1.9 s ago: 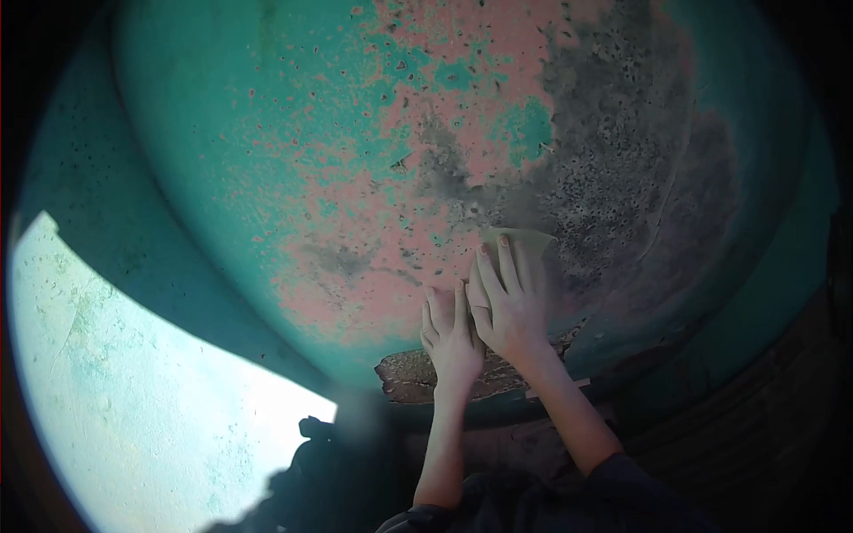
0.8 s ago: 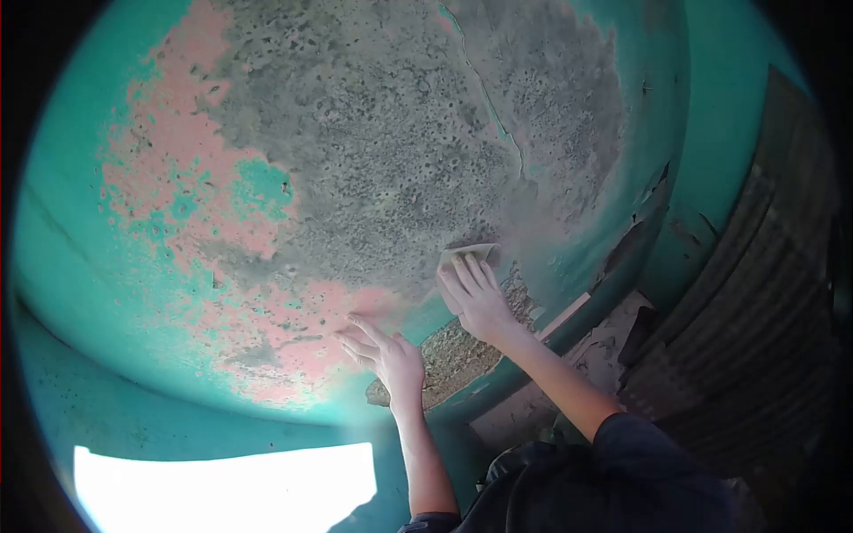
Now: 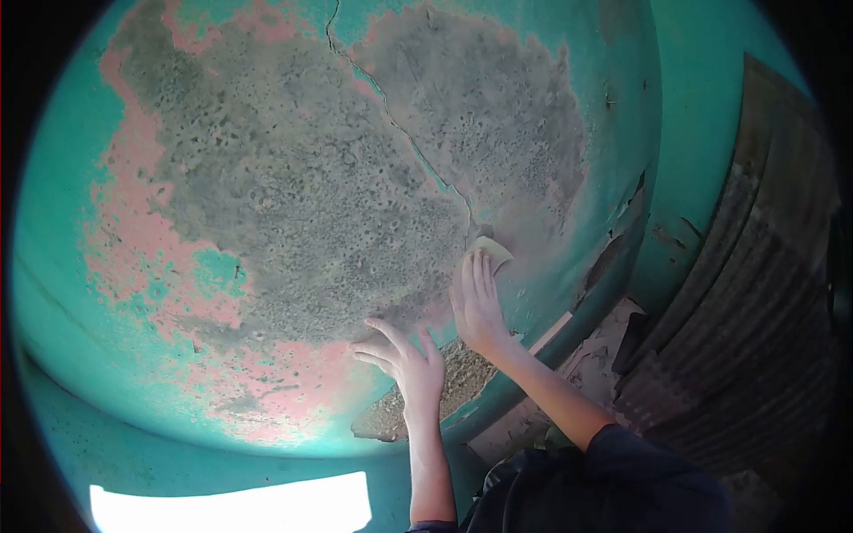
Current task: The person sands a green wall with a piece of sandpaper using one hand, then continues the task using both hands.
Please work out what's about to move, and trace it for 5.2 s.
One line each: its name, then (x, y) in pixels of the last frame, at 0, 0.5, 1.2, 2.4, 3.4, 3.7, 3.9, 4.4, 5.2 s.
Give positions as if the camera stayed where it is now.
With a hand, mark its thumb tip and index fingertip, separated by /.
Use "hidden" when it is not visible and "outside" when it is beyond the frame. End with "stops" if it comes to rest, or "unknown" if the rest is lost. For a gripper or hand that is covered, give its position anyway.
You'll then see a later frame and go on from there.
pale green sandpaper sheet: (485, 259) (514, 214) (509, 155) (498, 98) (470, 29) (467, 20) outside (412, 9) (425, 76)
left hand: (421, 333)/(369, 320) (479, 236)/(431, 210) (474, 236)/(425, 212) (447, 181)/(413, 148) (439, 185)/(412, 153) unknown
right hand: (461, 302)/(467, 260) (499, 254)/(503, 213) (501, 200)/(491, 147) (489, 149)/(472, 93) (467, 76)/(441, 26) (467, 76)/(441, 26) (459, 52)/(431, 3) (417, 80)/(381, 29) (425, 141)/(394, 89)

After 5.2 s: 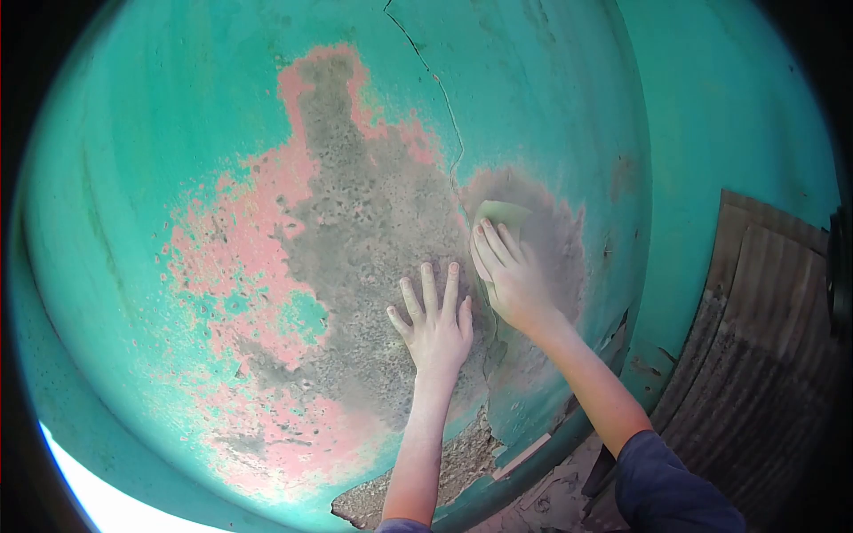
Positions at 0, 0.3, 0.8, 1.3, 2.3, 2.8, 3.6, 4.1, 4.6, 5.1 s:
pale green sandpaper sheet: (501, 224) (516, 197) (571, 257) (590, 227) (593, 216) (588, 229) (595, 212) (590, 231) (594, 222) (594, 217)
right hand: (490, 269)/(480, 228) (493, 246)/(493, 200) (546, 284)/(562, 252) (566, 248)/(578, 224) (574, 242)/(581, 212) (572, 252)/(577, 222) (575, 237)/(583, 208) (575, 255)/(581, 226) (572, 247)/(578, 221) (573, 246)/(582, 214)

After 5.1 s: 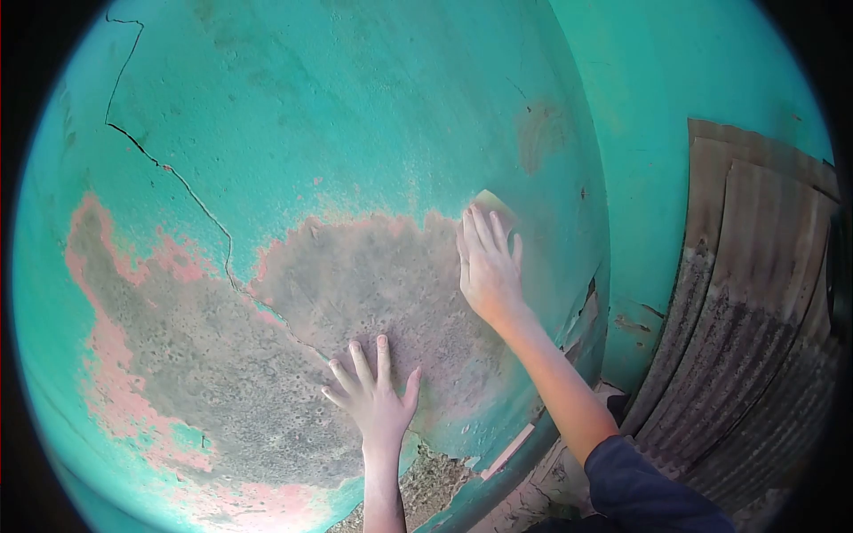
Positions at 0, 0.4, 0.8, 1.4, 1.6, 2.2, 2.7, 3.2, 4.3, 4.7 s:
pale green sandpaper sheet: (490, 216) (484, 242) (493, 214) (493, 227) (491, 229) (491, 227) (494, 217) (491, 222) (468, 345) (482, 352)
right hand: (466, 264)/(469, 218) (462, 285)/(464, 237) (469, 269)/(469, 221) (478, 274)/(473, 235) (473, 268)/(473, 230) (480, 270)/(471, 229) (478, 266)/(469, 224) (478, 267)/(468, 222) (459, 375)/(461, 337) (458, 376)/(470, 342)

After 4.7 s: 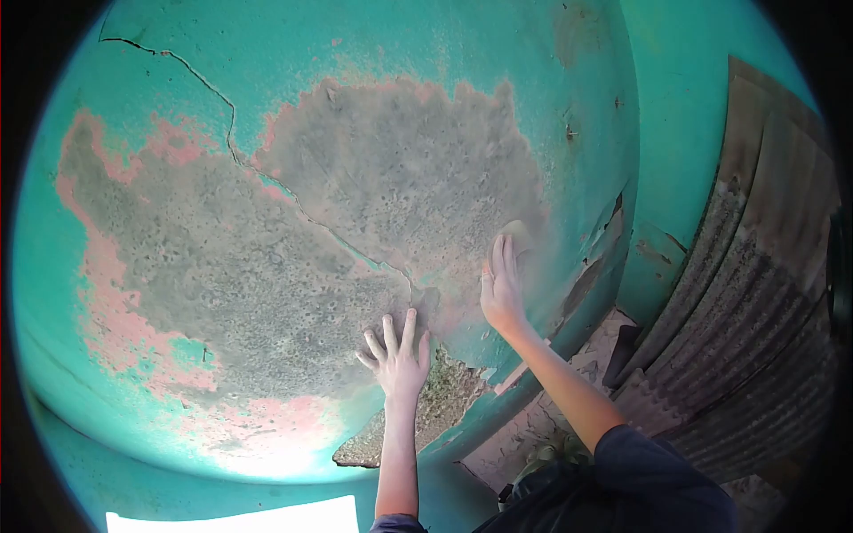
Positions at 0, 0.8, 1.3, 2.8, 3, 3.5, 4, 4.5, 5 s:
pale green sandpaper sheet: (510, 245) (486, 283) (494, 307) (395, 294) (369, 320) (326, 359) (296, 405) (284, 419) (333, 412)
left hand: (428, 340)/(408, 313) (406, 357)/(383, 327) (415, 359)/(393, 326) (397, 389)/(360, 369) (383, 403)/(345, 387) (364, 424)/(324, 412) (350, 435)/(297, 426) (317, 408)/(267, 413) (353, 399)/(325, 406)
right hand: (484, 271)/(498, 234) (453, 319)/(459, 284) (464, 338)/(469, 306) (398, 324)/(375, 291) (378, 348)/(348, 316) (341, 385)/(306, 354) (333, 422)/(293, 416) (304, 407)/(278, 410) (288, 384)/(264, 386)

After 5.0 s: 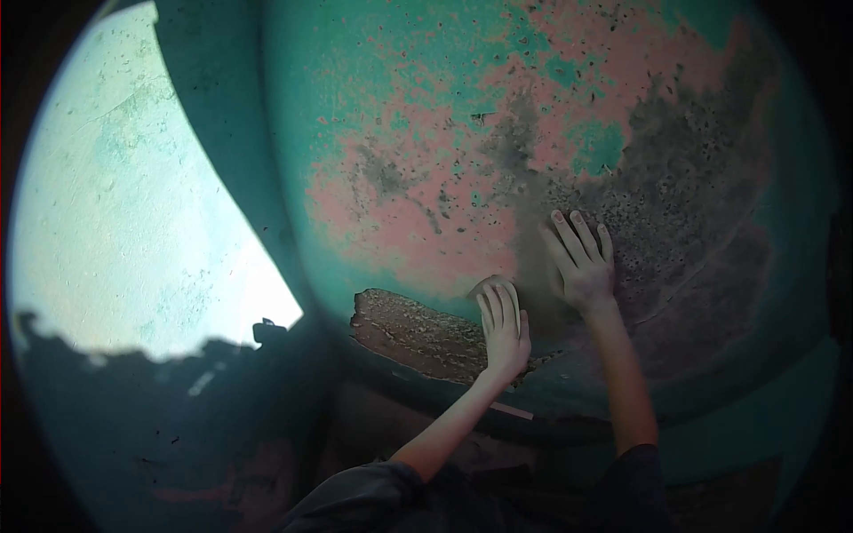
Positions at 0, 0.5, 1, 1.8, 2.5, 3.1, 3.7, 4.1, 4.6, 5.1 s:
pale green sandpaper sheet: (492, 293) (486, 283) (456, 278) (420, 244) (426, 252) (472, 192) (536, 264) (558, 285) (562, 319) (572, 348)
left hand: (522, 310)/(498, 283) (514, 293)/(485, 269) (491, 291)/(463, 266) (463, 260)/(437, 235) (461, 264)/(435, 238) (514, 234)/(498, 190) (514, 286)/(504, 249) (528, 272)/(524, 248) (528, 270)/(531, 229) (501, 264)/(498, 222)
right hand: (553, 255)/(543, 228) (554, 257)/(541, 231) (552, 256)/(541, 231) (552, 256)/(540, 231) (551, 254)/(540, 232) (535, 284)/(540, 256) (554, 289)/(565, 270) (525, 302)/(564, 272) (531, 319)/(574, 303) (540, 333)/(576, 334)

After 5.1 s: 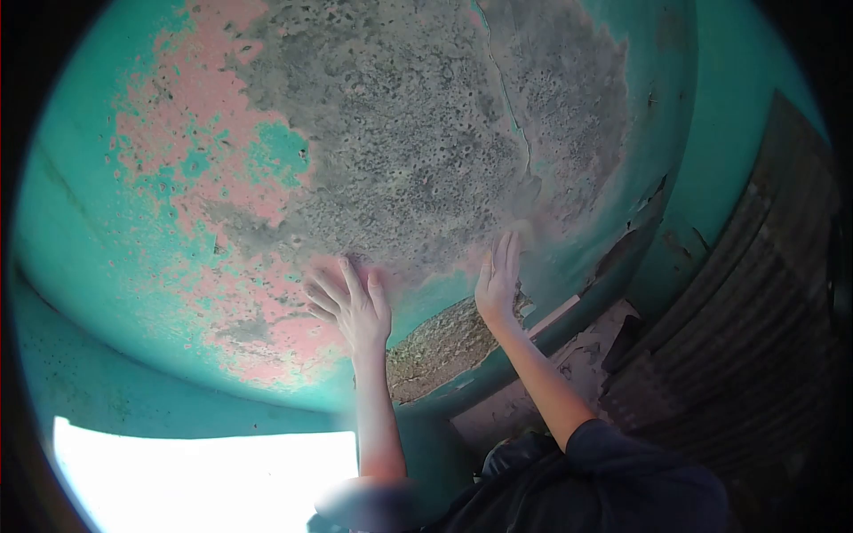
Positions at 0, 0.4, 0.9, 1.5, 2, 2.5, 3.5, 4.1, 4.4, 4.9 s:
pale green sandpaper sheet: (509, 248) (507, 249) (509, 219) (495, 260) (551, 227) (571, 200) (608, 148) (587, 158) stops
right hand: (474, 270)/(497, 237) (462, 274)/(487, 245) (473, 254)/(497, 221) (473, 292)/(477, 253) (522, 252)/(535, 220) unknown

